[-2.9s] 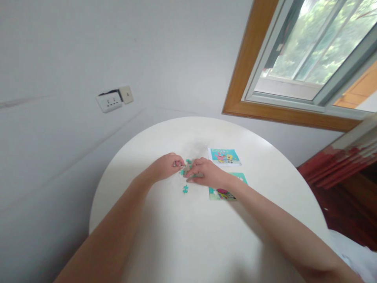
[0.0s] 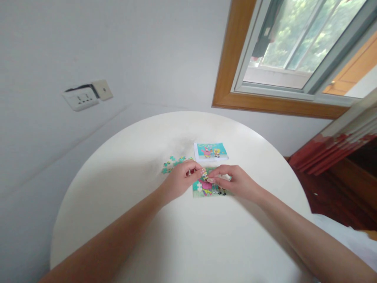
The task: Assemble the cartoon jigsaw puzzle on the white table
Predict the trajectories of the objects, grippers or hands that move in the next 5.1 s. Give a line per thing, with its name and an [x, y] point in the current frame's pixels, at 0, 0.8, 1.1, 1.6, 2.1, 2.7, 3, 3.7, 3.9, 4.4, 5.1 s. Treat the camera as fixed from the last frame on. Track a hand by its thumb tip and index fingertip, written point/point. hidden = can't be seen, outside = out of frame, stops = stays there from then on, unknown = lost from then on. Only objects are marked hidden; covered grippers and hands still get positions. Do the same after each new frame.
teal patterned puzzle piece: [206, 176] [222, 175] [223, 176] [222, 176] [216, 177] hidden hidden hidden hidden hidden hidden
left hand: [204, 170]/[202, 177] [212, 184]/[215, 183] [212, 185]/[214, 184] [211, 185]/[214, 184] [211, 179]/[213, 179] [180, 163]/[176, 167] [177, 161]/[174, 163] [180, 177]/[182, 173] [183, 178]/[185, 174] stops
right hand: [211, 180]/[207, 180] [224, 174]/[226, 181] [225, 173]/[228, 181] [224, 174]/[228, 183] [219, 176]/[220, 182] [221, 173]/[219, 179] [222, 173]/[220, 179] [223, 172]/[218, 174] [223, 172]/[218, 174] [205, 179]/[200, 176] [191, 177]/[188, 177]

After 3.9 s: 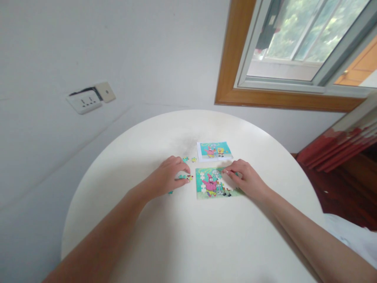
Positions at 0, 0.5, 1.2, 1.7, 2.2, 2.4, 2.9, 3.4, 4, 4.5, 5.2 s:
yellow and red puzzle piece: [190, 178] [190, 178] [190, 179] [192, 171] [226, 168] [223, 174] [227, 178] [227, 180] stops
left hand: [187, 179]/[189, 175] [187, 178]/[189, 176] [186, 180]/[188, 176] [189, 172]/[187, 174] [212, 185]/[217, 182] [212, 188]/[218, 186] stops
right hand: [227, 172]/[223, 174] [209, 179]/[204, 176] [195, 178]/[191, 177] [196, 171]/[193, 172] [223, 167]/[222, 170] [225, 173]/[222, 175] [226, 174]/[224, 174] [231, 182]/[229, 180] [233, 182]/[230, 180] [230, 184]/[229, 181] [234, 182]/[230, 182]

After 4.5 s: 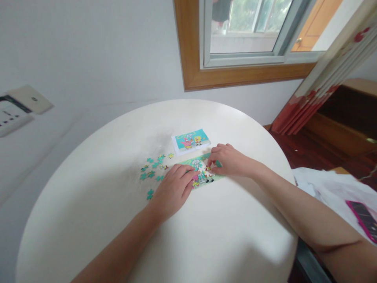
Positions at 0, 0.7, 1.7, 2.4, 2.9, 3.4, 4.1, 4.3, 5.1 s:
left hand: [192, 181]/[200, 177] [192, 181]/[199, 177] [193, 181]/[200, 176] [193, 181]/[199, 177] [192, 181]/[201, 175] [193, 182]/[201, 175] [154, 162]/[162, 157] [149, 161]/[158, 155] [156, 165]/[159, 162]
right hand: [211, 171]/[210, 168] [213, 169]/[210, 170] [211, 167]/[208, 168] [213, 168]/[210, 172] [213, 168]/[211, 172] [207, 162]/[206, 166] [184, 153]/[180, 157] [177, 156]/[172, 160] [167, 166]/[165, 167]

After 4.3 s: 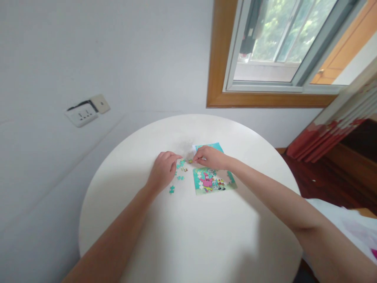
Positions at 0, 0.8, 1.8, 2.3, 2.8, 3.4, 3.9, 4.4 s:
yellow puzzle piece with dark markings: [184, 170] [184, 168] [220, 171] [218, 174] [218, 175] [219, 177] stops
left hand: [176, 161]/[182, 158] [179, 166]/[181, 164] [214, 194]/[222, 185] stops
right hand: [197, 161]/[193, 164] [187, 169]/[185, 169] [219, 171]/[220, 174] [219, 174]/[218, 174] [219, 172]/[218, 171] [222, 176]/[220, 177] stops

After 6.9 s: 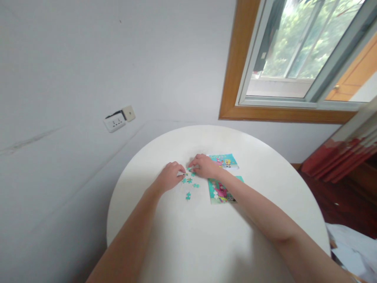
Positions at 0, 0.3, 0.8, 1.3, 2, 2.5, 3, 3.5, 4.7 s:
teal puzzle piece: [188, 196] [188, 196] [188, 196] [188, 196] [187, 199] [227, 177] [239, 177] [235, 176] [231, 180]
left hand: [183, 176]/[185, 174] [182, 175]/[185, 174] [176, 170]/[181, 170] [178, 170]/[183, 169] [181, 170]/[184, 169] [191, 170]/[196, 168] [221, 192]/[227, 191] [222, 196]/[232, 187] [223, 197]/[234, 191]
right hand: [193, 170]/[189, 167] [194, 168]/[190, 167] [186, 185]/[183, 182] [193, 196]/[190, 197] [192, 202]/[188, 204] [230, 180]/[230, 178] [242, 180]/[238, 178] [240, 175]/[235, 175] [234, 179]/[231, 180]

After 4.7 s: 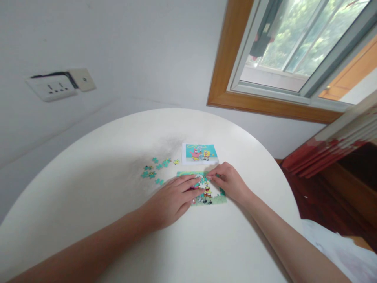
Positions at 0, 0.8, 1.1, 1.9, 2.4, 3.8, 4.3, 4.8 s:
teal puzzle piece: [206, 178] [209, 181] [210, 181] [217, 190] [218, 192] [218, 190] [215, 193] [215, 193]
right hand: [210, 176]/[206, 177] [215, 180]/[211, 180] [214, 183]/[212, 184] [218, 185]/[214, 188] [221, 187]/[215, 191] [220, 184]/[213, 186] [216, 188]/[209, 190] [215, 189]/[209, 191]

